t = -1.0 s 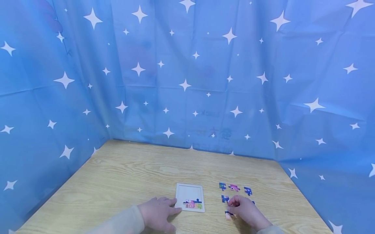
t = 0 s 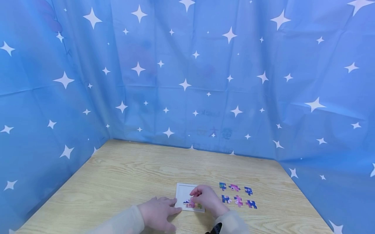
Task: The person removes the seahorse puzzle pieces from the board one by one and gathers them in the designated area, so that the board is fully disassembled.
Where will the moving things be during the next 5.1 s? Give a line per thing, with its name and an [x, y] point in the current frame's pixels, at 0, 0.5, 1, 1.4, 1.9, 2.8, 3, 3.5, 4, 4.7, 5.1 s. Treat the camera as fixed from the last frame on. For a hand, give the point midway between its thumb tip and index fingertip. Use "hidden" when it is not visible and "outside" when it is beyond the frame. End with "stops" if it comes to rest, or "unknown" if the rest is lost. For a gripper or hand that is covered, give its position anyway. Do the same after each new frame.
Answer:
pink puzzle piece with blue tab: [189, 204] [188, 204] [188, 204] [187, 203] [188, 202] [188, 202] [188, 202] [188, 203] [189, 202] [193, 203] [207, 203]
left hand: [184, 221] [184, 220] [192, 220] stops
right hand: [195, 198] [193, 203] [194, 203] [193, 204] [193, 205] [193, 204] [193, 204] [193, 203] [193, 202] [198, 200] [212, 200]

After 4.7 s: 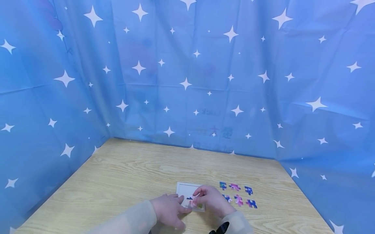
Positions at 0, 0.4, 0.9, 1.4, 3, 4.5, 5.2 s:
pink puzzle piece with blue tab: [193, 202] [207, 202] [229, 206] [240, 210] [245, 215] stops
right hand: [198, 199] [212, 199] [233, 204] [245, 209] [246, 207] [203, 200] [202, 202]

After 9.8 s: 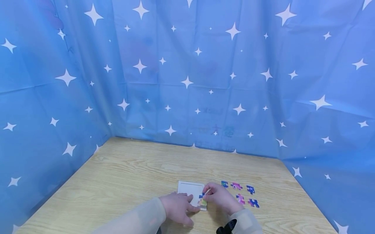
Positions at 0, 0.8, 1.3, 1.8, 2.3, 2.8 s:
yellow-green and blue puzzle piece: [203, 201] [226, 202] [242, 203] [257, 211] [261, 215] [262, 215]
right hand: [208, 197] [232, 197] [249, 198] [262, 206] [267, 211] [266, 211]

